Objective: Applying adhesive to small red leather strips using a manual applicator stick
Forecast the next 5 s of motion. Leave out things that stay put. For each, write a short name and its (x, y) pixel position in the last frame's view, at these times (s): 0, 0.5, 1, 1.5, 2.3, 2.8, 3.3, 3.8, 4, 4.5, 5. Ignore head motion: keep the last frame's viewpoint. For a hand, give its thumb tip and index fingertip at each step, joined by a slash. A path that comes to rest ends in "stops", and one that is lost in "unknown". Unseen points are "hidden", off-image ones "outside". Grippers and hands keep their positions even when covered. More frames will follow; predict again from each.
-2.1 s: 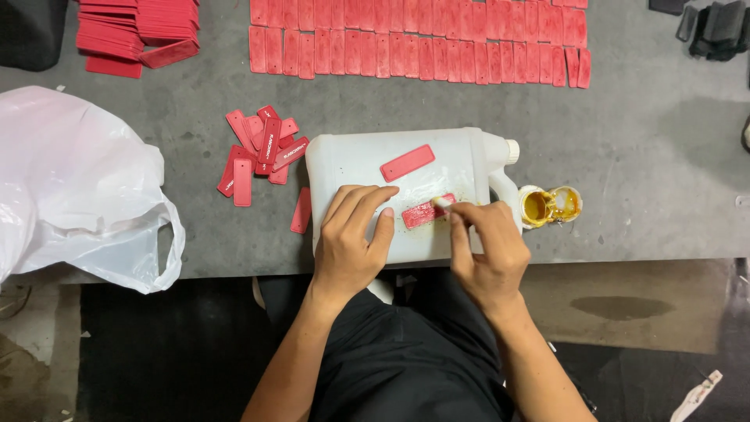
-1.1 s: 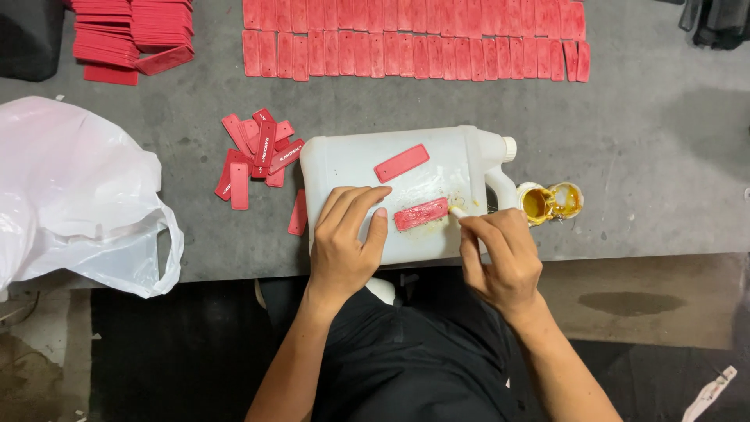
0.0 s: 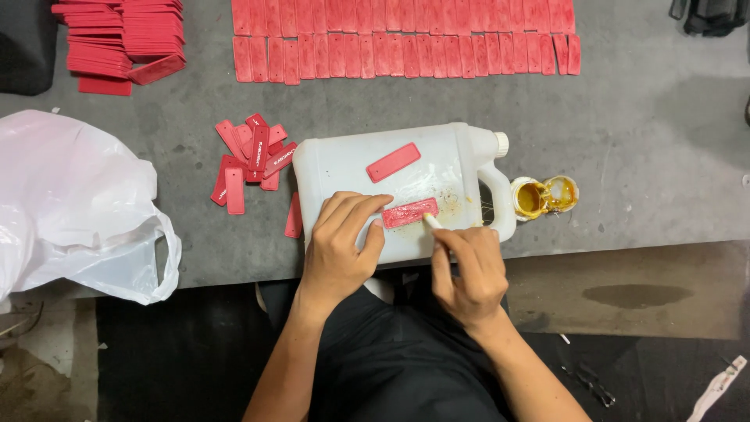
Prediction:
white applicator stick: (434, 223) (420, 228) (420, 234) (486, 232) (487, 233) (491, 222) (478, 236) (462, 266) (481, 264) (512, 259) (554, 215)
right hand: (441, 235)/(433, 234) (424, 241)/(418, 241) (436, 243)/(430, 238) (506, 231)/(500, 227) (508, 237)/(494, 227) (507, 223)/(499, 217) (489, 246)/(487, 236) (477, 265)/(469, 261) (499, 265)/(488, 263) (531, 251)/(520, 253) (562, 214)/(562, 206)

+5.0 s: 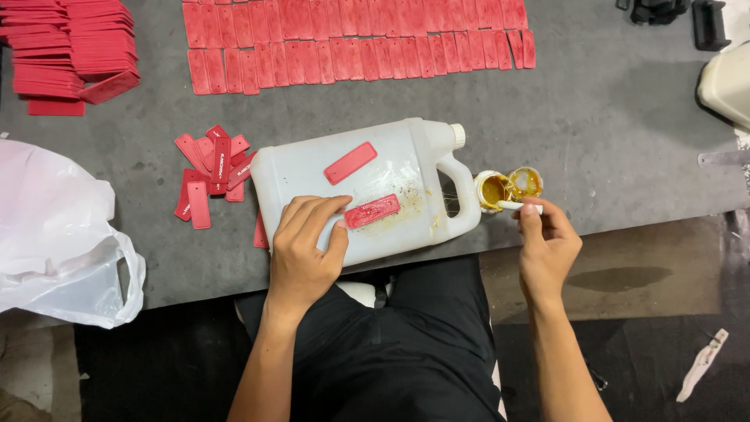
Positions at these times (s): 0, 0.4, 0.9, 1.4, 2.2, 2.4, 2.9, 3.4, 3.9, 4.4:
white applicator stick: (518, 206) (507, 186) (518, 209) (586, 206) (389, 213) (397, 205) (396, 204) (418, 202) (406, 202) (401, 215)
left hand: (338, 218)/(351, 199) (338, 217)/(350, 197) (335, 216)/(345, 200) (334, 219)/(345, 204) (335, 222)/(346, 204) (334, 222)/(345, 203) (314, 219)/(329, 194) (345, 229)/(361, 193) (345, 228)/(356, 197) (331, 222)/(341, 191)
right hand: (525, 205)/(525, 198) (497, 182)/(503, 182) (524, 205)/(519, 205) (594, 214)/(601, 205) (395, 209)/(396, 203) (398, 201)/(396, 196) (405, 202)/(404, 198) (422, 198)/(420, 194) (412, 201)/(410, 198) (405, 218)/(403, 215)

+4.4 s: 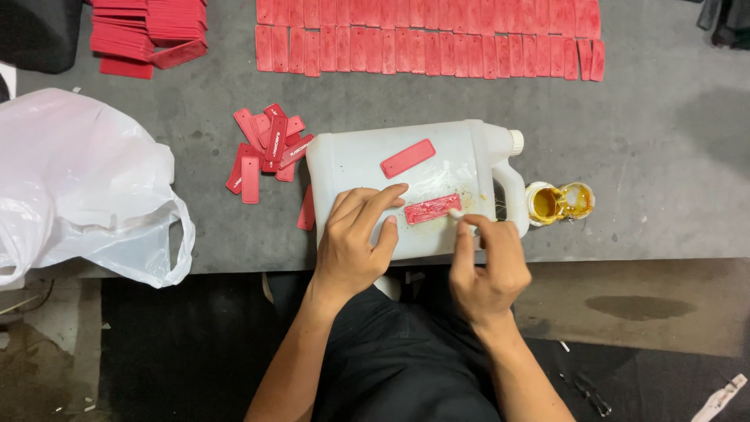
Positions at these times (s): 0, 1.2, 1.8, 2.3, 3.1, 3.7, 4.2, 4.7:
white applicator stick: (461, 217) (440, 204) (438, 216) (410, 245) (559, 255) (579, 245) (645, 181) (670, 57)
red leather strip: (432, 209) (426, 209) (430, 207) (424, 208) (428, 211) (467, 212) (628, 105) (626, 8)
left hand: (388, 215)/(406, 186) (382, 211)/(401, 183) (380, 209)/(399, 183) (380, 208)/(401, 183) (409, 228)/(417, 190) (452, 218)/(464, 175) (616, 96)/(660, 56) outside
right hand: (464, 220)/(463, 217) (446, 202)/(444, 198) (443, 220)/(440, 217) (411, 249)/(409, 246) (570, 260)/(566, 255) (591, 249)/(587, 243) (656, 184)/(657, 178) (679, 59)/(677, 55)

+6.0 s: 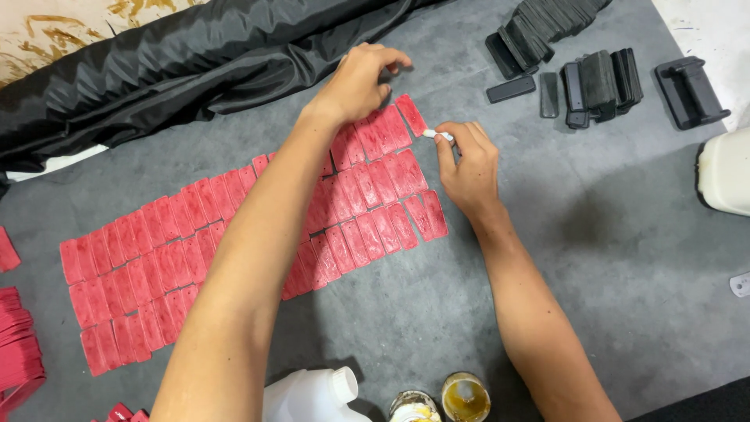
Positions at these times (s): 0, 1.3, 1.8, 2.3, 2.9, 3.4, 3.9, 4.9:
white applicator stick: (438, 135) (476, 232) outside outside outside outside outside outside
left hand: (380, 87)/(409, 65) outside outside outside outside outside outside outside
right hand: (441, 136)/(437, 134) (492, 236)/(489, 230) outside outside outside outside outside outside

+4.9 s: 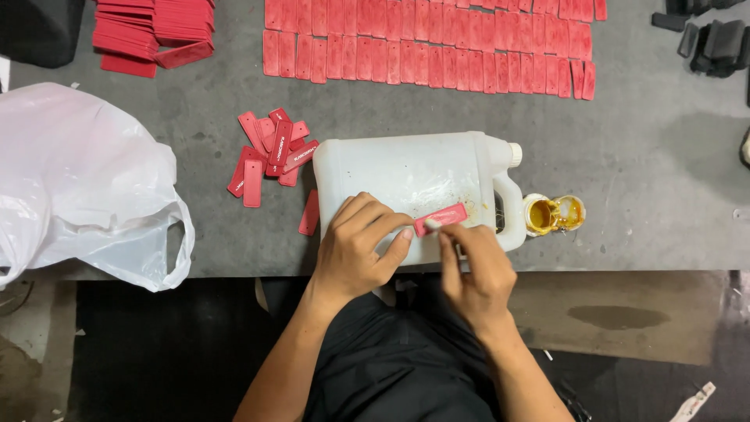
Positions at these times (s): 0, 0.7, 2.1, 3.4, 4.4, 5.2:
white applicator stick: (437, 227) (441, 223) (427, 236) (583, 222) (565, 221) (695, 281)
left hand: (410, 227)/(413, 225) (404, 223)/(411, 220) (402, 219)/(410, 219) (415, 215)/(422, 215) (417, 214)/(424, 215) (413, 219)/(417, 218)
right hand: (442, 230)/(440, 227) (451, 222)/(446, 223) (439, 242)/(429, 244) (585, 216)/(590, 217) (591, 214)/(579, 232) (739, 309)/(735, 303)

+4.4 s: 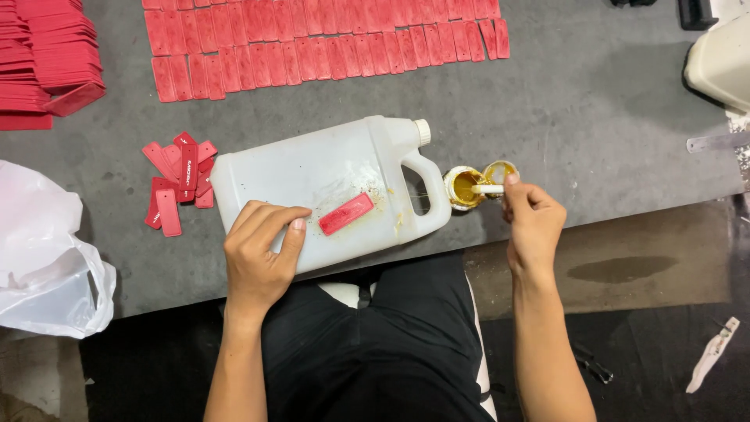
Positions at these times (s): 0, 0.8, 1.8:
white applicator stick: (489, 189) (564, 231) (348, 215)
left hand: (298, 215)/(311, 213) (290, 220)/(301, 218) (285, 220)/(296, 218)
right hand: (512, 176)/(503, 197) (599, 254)/(606, 247) (359, 217)/(356, 214)

